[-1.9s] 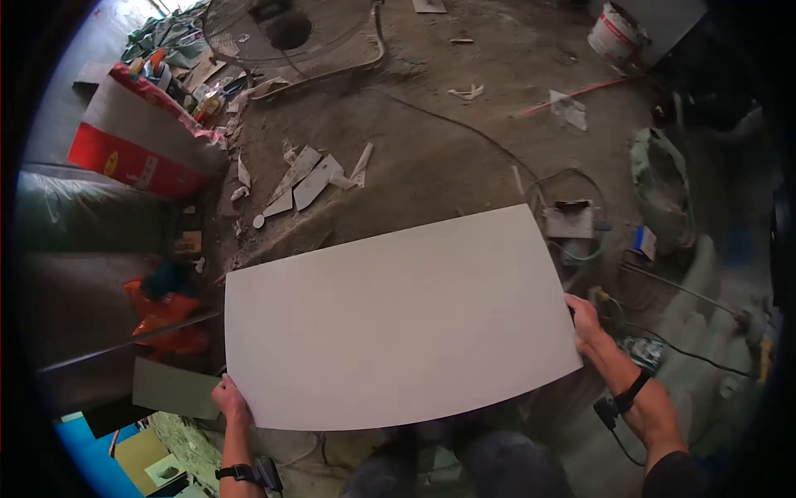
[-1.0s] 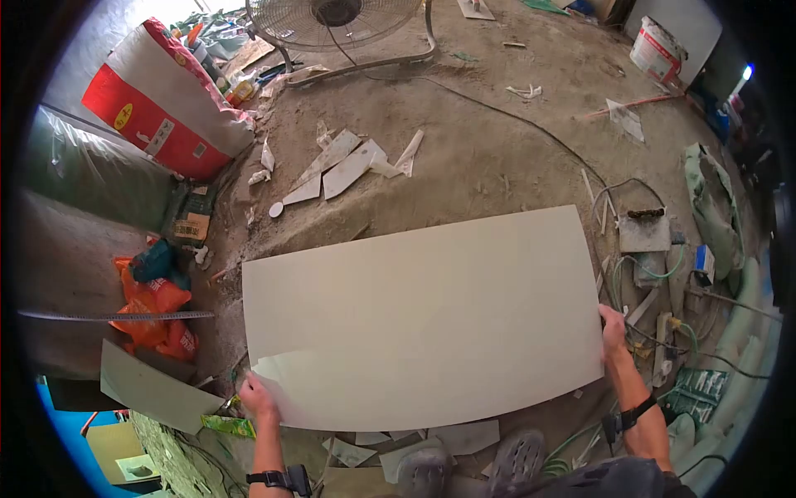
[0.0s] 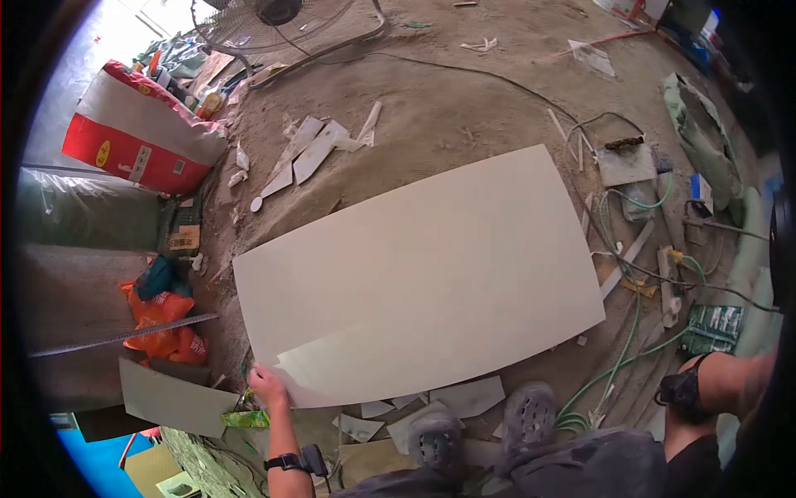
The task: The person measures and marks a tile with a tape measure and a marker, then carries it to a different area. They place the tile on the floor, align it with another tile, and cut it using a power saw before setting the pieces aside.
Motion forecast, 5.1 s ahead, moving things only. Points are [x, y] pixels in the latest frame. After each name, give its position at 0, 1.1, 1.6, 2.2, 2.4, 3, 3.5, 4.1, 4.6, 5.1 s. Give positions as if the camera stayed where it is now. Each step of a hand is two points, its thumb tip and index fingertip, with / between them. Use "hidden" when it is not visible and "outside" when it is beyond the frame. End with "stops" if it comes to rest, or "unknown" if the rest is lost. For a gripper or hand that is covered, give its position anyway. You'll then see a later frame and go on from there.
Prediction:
left hand: [256, 362]/[264, 369] [255, 362]/[261, 369] [256, 363]/[264, 371] [260, 364]/[267, 370] [262, 368]/[271, 375] [268, 375]/[277, 381] [301, 424]/[306, 428] [291, 456]/[291, 457] [170, 441]/[176, 443] [147, 419]/[158, 411]

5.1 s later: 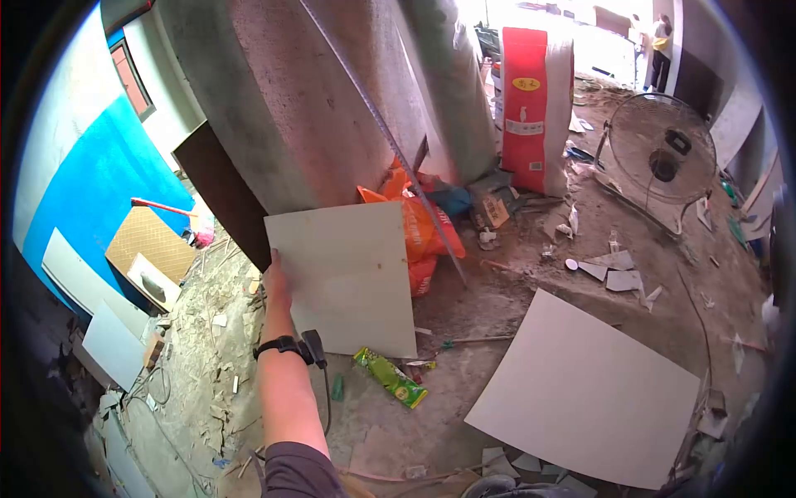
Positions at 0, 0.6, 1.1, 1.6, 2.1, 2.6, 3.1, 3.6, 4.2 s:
square tile with yellow spots: [346, 280] [374, 338] [618, 418] [629, 321] [563, 371] [569, 369] [576, 370] stops
left hand: [273, 248]/[285, 258] [271, 315]/[274, 304] [491, 451]/[462, 418] [549, 230]/[515, 186] [497, 321]/[500, 331] [506, 316]/[505, 326] [503, 318]/[500, 328] [493, 331]/[488, 337] [497, 331]/[495, 338]

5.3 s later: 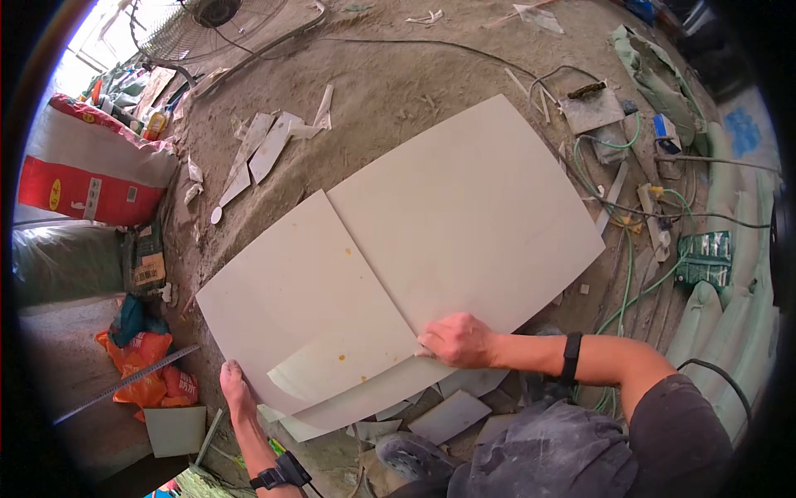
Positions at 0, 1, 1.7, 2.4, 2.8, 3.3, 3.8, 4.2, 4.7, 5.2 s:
left hand: [231, 359]/[241, 358] [229, 357]/[241, 356] [230, 357]/[242, 354] [230, 357]/[242, 356] [229, 358]/[240, 357] [230, 357]/[240, 355] [232, 357]/[239, 355] [329, 332]/[294, 287] [355, 340]/[322, 269] [360, 335]/[319, 270]
right hand: [425, 355]/[429, 342] [423, 356]/[432, 341] [424, 355]/[432, 342] [423, 354]/[429, 341] [424, 354]/[429, 341] [424, 353]/[426, 340] [423, 355]/[427, 341] [425, 354]/[434, 342] [457, 312]/[466, 311] [622, 87]/[619, 96]

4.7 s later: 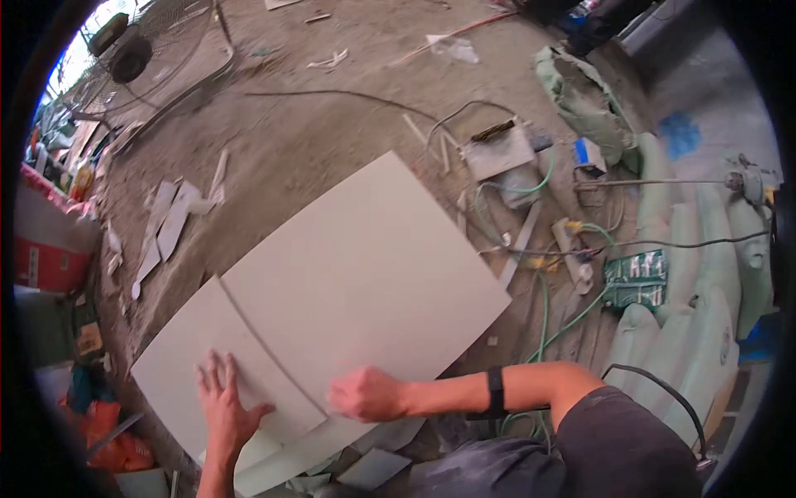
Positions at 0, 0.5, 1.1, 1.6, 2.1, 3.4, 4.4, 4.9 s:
handheld power saw: [502, 159] [502, 159] [519, 147] [298, 248] [238, 256] stops
right hand: [348, 391]/[356, 389] [537, 119]/[534, 128] [552, 138]/[539, 137] [273, 262]/[274, 253] [204, 289]/[215, 294] [211, 278]/[220, 286] [211, 281]/[217, 280] [210, 282]/[217, 280]

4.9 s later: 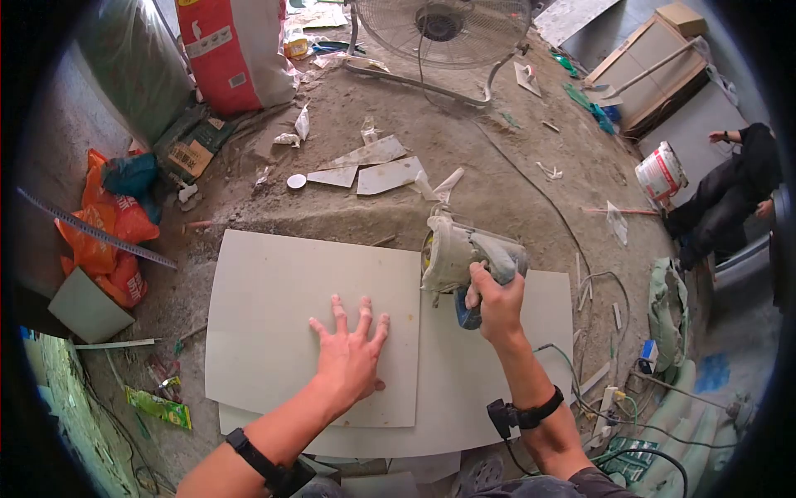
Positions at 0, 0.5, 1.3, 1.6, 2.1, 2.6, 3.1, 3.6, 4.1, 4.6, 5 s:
square tile with yellow spots: [313, 330] [313, 330] [313, 330] [313, 330] [313, 330] [313, 330] [316, 324] [309, 324] [293, 301] [293, 304] [309, 301]
handheld power saw: [470, 261] [468, 264] [473, 312] [476, 346] [469, 396] [468, 405] [546, 391] [564, 388] [540, 362] [509, 304] [539, 330]
right hand: [473, 265]/[477, 268] [473, 264]/[476, 266] [475, 318]/[479, 323] [477, 358]/[480, 367] [473, 416]/[478, 417] [473, 425]/[477, 426] [559, 412]/[560, 412] [571, 406]/[570, 407] [555, 379]/[555, 381] [526, 319]/[526, 320] [568, 345]/[566, 353]

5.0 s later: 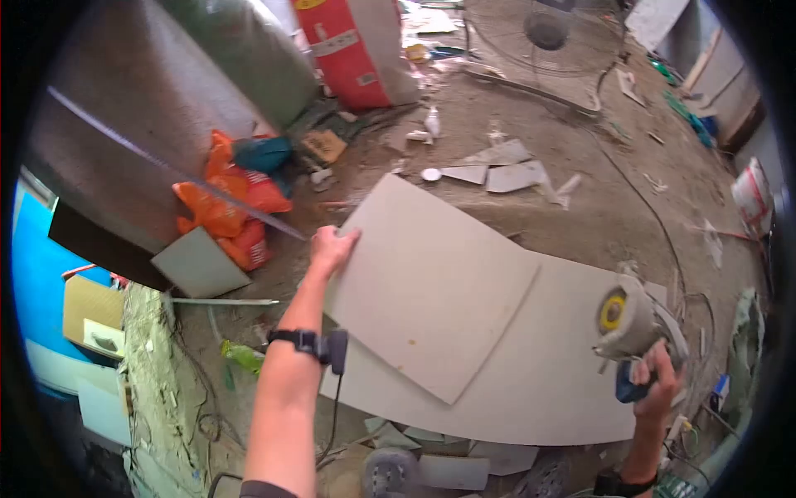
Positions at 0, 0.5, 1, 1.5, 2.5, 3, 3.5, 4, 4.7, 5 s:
square tile with yellow spots: [429, 286] [387, 255] [147, 233] [167, 266] [182, 245] [185, 252] stops
handheld power saw: [637, 327] [646, 351] [642, 354] [640, 370] [641, 355] [641, 378] [607, 276] [585, 261] [579, 259] [578, 260]
left hand: [359, 233]/[336, 236] [302, 201]/[289, 218] [60, 251]/[60, 260] [97, 263]/[91, 264] [111, 222]/[116, 215] [168, 249]/[159, 232] [360, 319]/[346, 319] stops
right hand: [658, 344]/[656, 353] [677, 366]/[669, 387] [677, 368]/[668, 387] [662, 395]/[653, 397] [679, 374]/[670, 395] [662, 384]/[659, 392] [610, 288]/[610, 294] [589, 271]/[590, 276] stops

